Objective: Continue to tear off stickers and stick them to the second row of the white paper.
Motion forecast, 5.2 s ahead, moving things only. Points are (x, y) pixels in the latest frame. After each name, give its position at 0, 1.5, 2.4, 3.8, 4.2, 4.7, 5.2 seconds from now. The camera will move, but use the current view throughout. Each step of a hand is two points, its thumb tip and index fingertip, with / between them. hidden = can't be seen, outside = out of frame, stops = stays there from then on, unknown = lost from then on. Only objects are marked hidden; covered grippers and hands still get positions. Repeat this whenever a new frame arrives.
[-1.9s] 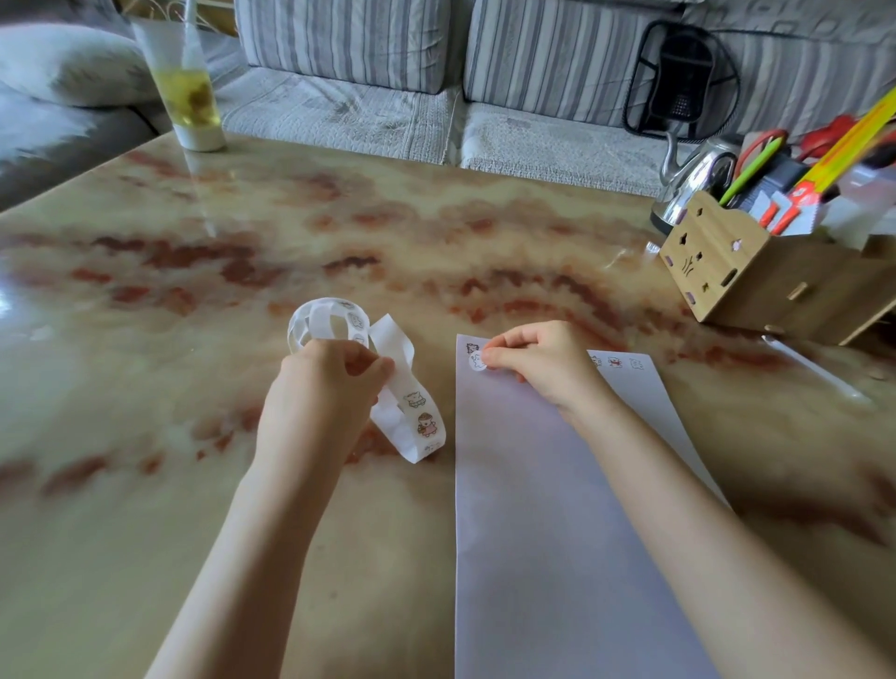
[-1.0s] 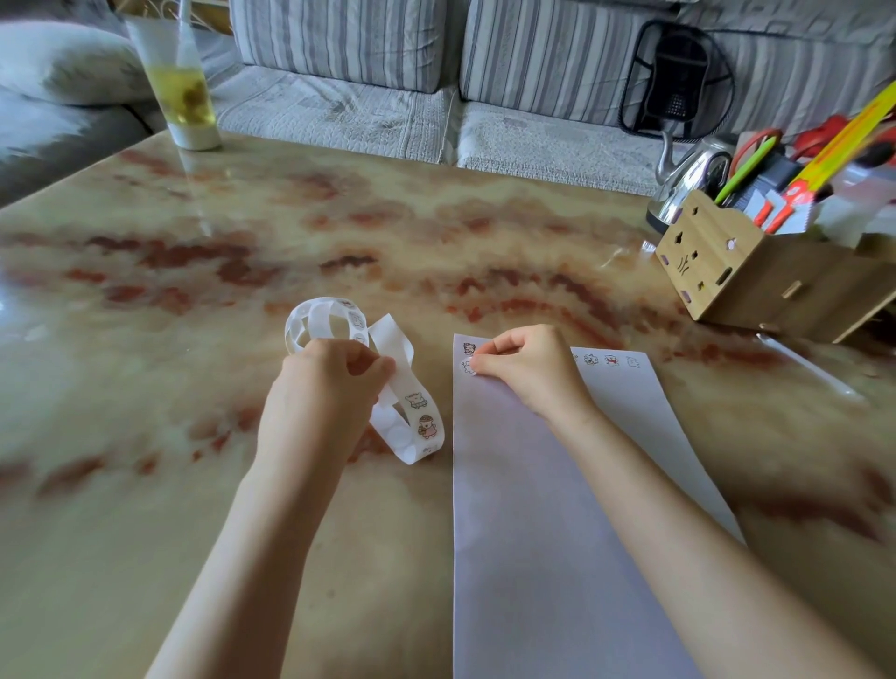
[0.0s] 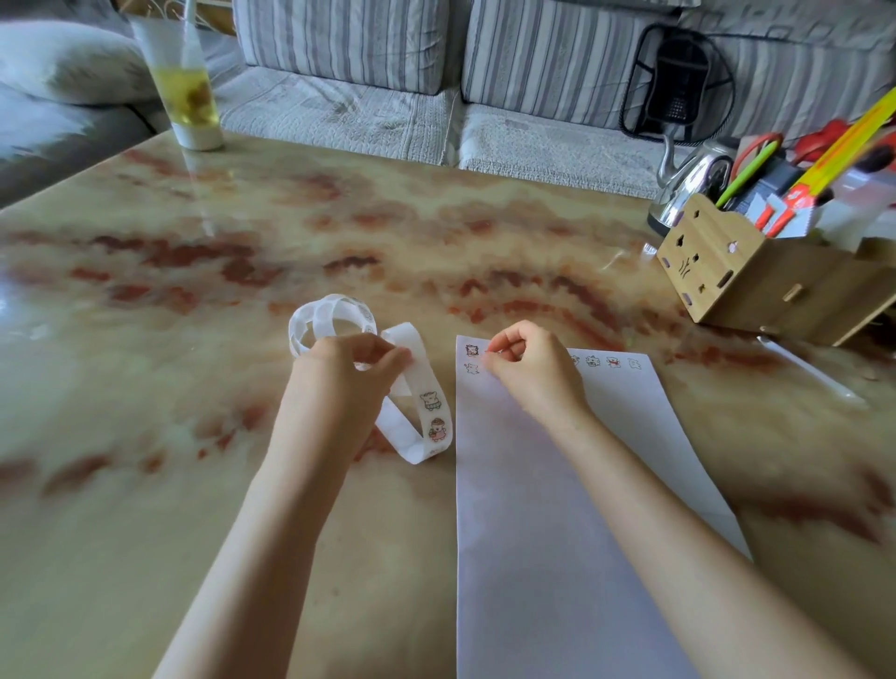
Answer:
small gray cartoon sticker: (431, 400) (438, 371) (498, 363) (494, 368) (493, 369) hidden hidden
small red-brown cartoon sticker: (437, 430) (444, 398) (437, 405) (438, 407) (440, 407) (443, 391) (449, 369)
small round white cartoon sticker: hidden (446, 422) (441, 429) (442, 430) (443, 429) (446, 415) (450, 393)
left hand: (406, 344)/(410, 358) (432, 338)/(441, 358) (415, 347)/(422, 372) (414, 350)/(422, 376) (415, 351)/(423, 376) (419, 330)/(432, 356) (427, 319)/(443, 356)
right hand: (483, 354)/(488, 349) (441, 361)/(444, 362) (503, 359)/(505, 362) (493, 368)/(499, 366) (489, 354)/(516, 348) (458, 358)/(461, 359) (454, 361)/(454, 354)

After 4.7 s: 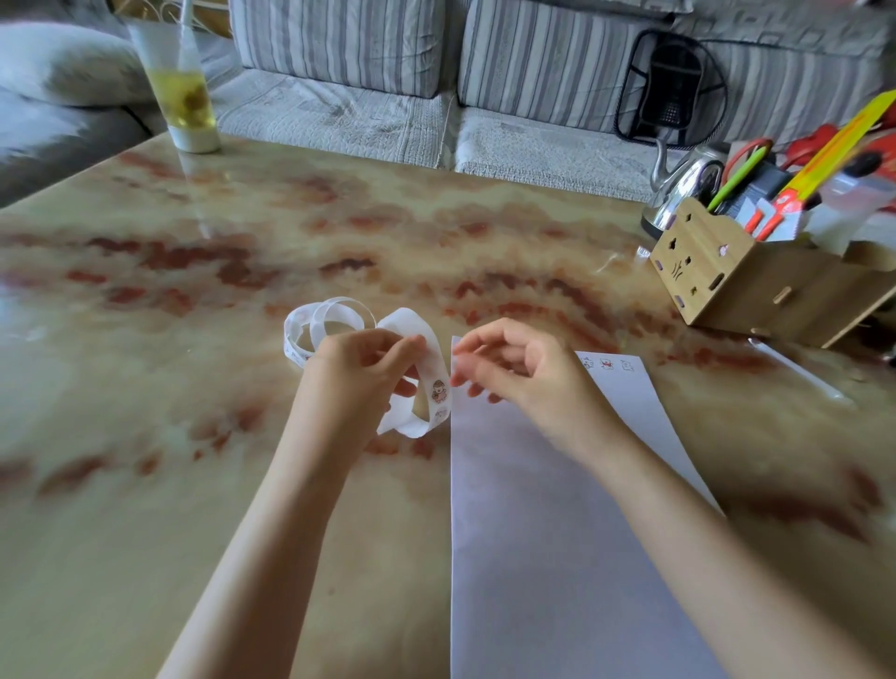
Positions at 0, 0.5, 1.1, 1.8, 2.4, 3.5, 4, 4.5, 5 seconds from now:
small red-brown cartoon sticker: (438, 392) (443, 370) (446, 374) (516, 365) (511, 371) stops
small round white cartoon sticker: (441, 416) (445, 394) (444, 399) (441, 404) (441, 404) (440, 404) (439, 405) (444, 393) (445, 377)
left hand: (414, 332)/(428, 358) (422, 321)/(438, 357) (433, 338)/(444, 362) (418, 344)/(428, 377) (420, 345)/(430, 378) (420, 345)/(430, 377) (418, 345)/(429, 377) (422, 337)/(435, 367) (423, 316)/(438, 358)
right hand: (453, 360)/(455, 360) (449, 363)/(449, 355) (450, 366)/(452, 368) (519, 362)/(523, 363) (509, 370)/(515, 371) (510, 368)/(527, 352) (497, 351)/(525, 354) (506, 331)/(506, 348) (449, 369)/(452, 360)

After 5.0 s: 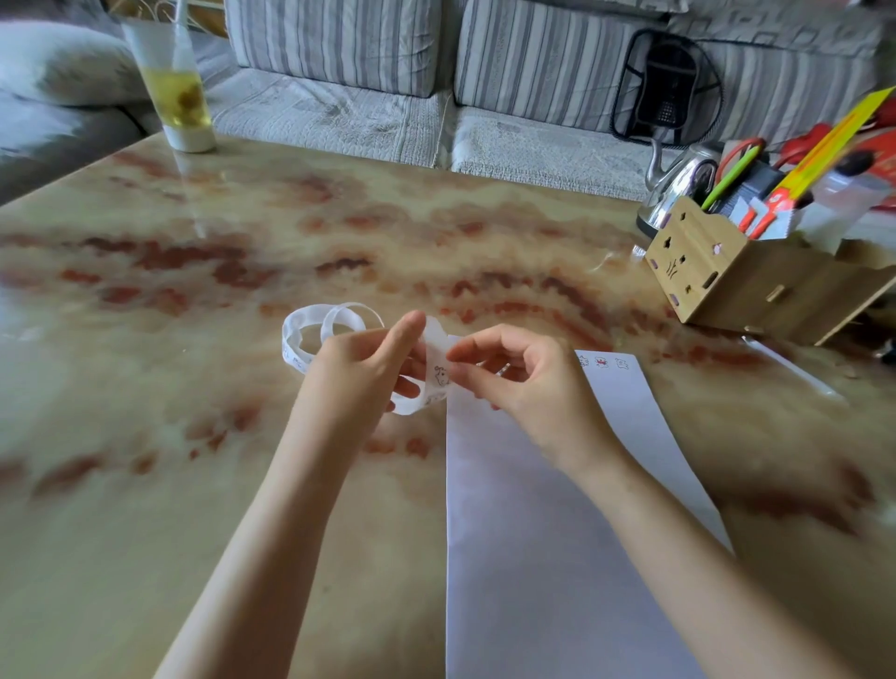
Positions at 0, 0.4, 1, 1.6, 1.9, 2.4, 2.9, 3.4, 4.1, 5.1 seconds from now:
small round white cartoon sticker: (440, 375) (442, 371) (449, 360) (544, 363) (528, 367) (526, 371) (526, 371) (527, 372) (525, 372) hidden
small round outlined cartoon sticker: hidden hidden hidden (435, 395) (435, 394) (434, 394) (434, 395) (435, 395) (435, 392) (433, 376)
left hand: (418, 315)/(433, 357) (433, 339)/(443, 358) (428, 337)/(439, 361) (421, 335)/(432, 361) (420, 336)/(430, 361) (418, 336)/(429, 361) (420, 335)/(430, 363) (419, 338)/(430, 363) (420, 336)/(430, 360) (405, 322)/(421, 349)
right hand: (443, 367)/(446, 358) (445, 360)/(444, 357) (451, 362)/(455, 367) (549, 359)/(549, 360) (528, 358)/(531, 360) (526, 364)/(530, 364) (527, 365)/(529, 366) (525, 368)/(532, 357) (514, 365)/(535, 352) (437, 365)/(449, 338)

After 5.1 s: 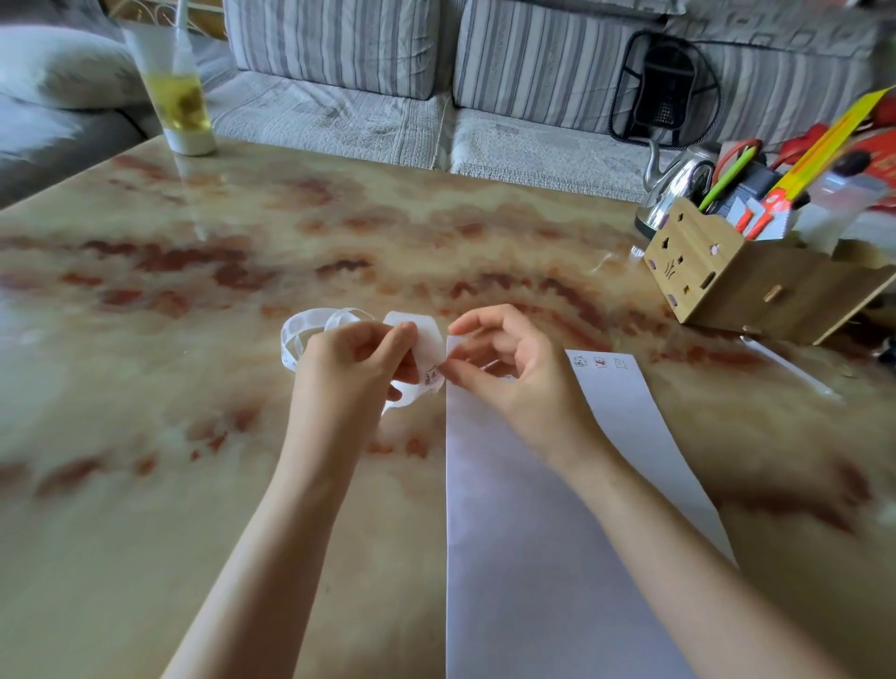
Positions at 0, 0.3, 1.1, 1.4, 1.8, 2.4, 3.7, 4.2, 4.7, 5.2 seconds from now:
small round outlined cartoon sticker: (433, 377) (434, 369) (437, 371) (441, 370) (481, 351) (551, 370) (546, 373) stops
left hand: (404, 323)/(421, 350) (409, 311)/(425, 349) (430, 336)/(439, 356) (431, 337)/(440, 359) (417, 339)/(431, 364) (420, 342)/(430, 365) (418, 341)/(429, 364) (418, 342)/(429, 365) (421, 340)/(429, 365) (420, 336)/(434, 358)
right hand: (436, 365)/(448, 338) (437, 361)/(440, 352) (442, 362)/(442, 355) (444, 362)/(447, 363) (488, 346)/(490, 350) (554, 364)/(556, 366) (545, 369)/(547, 368) (548, 369)/(556, 355) (539, 357)/(560, 358) (548, 339)/(545, 346)

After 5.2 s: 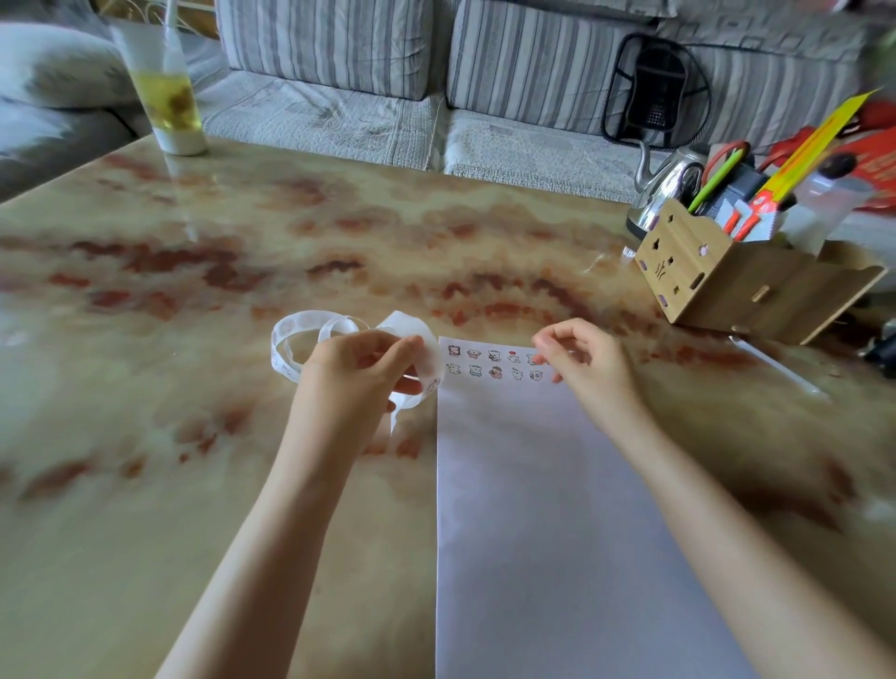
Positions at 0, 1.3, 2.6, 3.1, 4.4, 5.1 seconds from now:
small round cartoon face sticker: (433, 384) (434, 359) (558, 372) stops
right hand: (539, 339)/(535, 346) (433, 352)/(437, 345) (563, 367)/(562, 370) (562, 366)/(562, 370) (557, 370)/(562, 373) (556, 356)/(576, 355)

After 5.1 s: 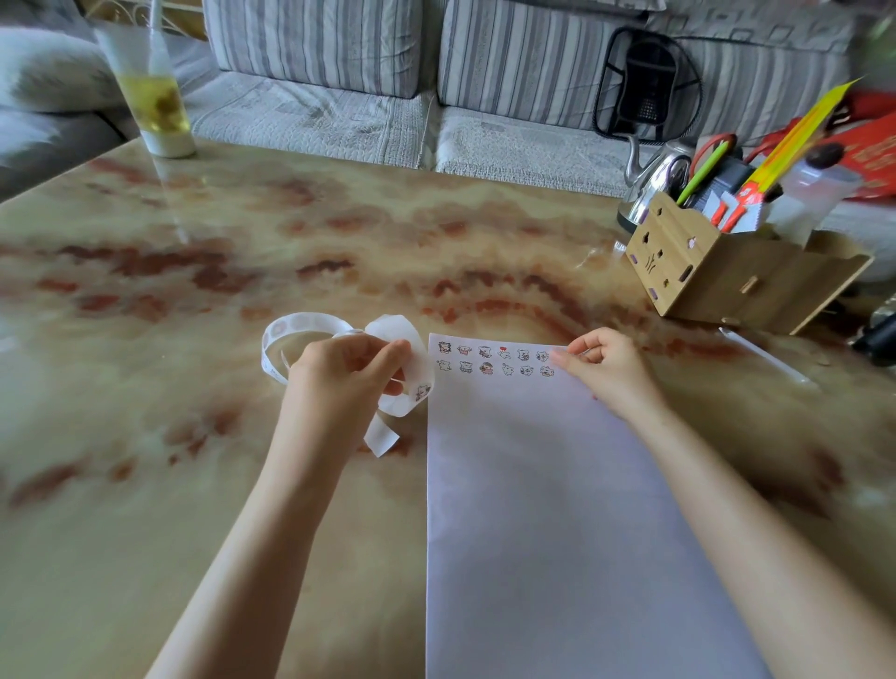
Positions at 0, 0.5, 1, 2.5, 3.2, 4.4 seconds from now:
white sticker backing strip: (370, 335) (372, 335) (382, 331) (387, 347) stops
small dark red cartoon sticker: (421, 392) (426, 386) (445, 379) (472, 387) (576, 365) (567, 371)
left hand: (396, 339)/(410, 362) (404, 336)/(418, 359) (413, 328)/(431, 351) (458, 357)/(461, 387) (439, 357)/(446, 379) (446, 358)/(449, 382)
right hand: (547, 351)/(566, 350) (549, 363)/(563, 353) (473, 373)/(474, 363) (477, 383)/(482, 386) (580, 356)/(581, 358) (566, 365)/(571, 366)

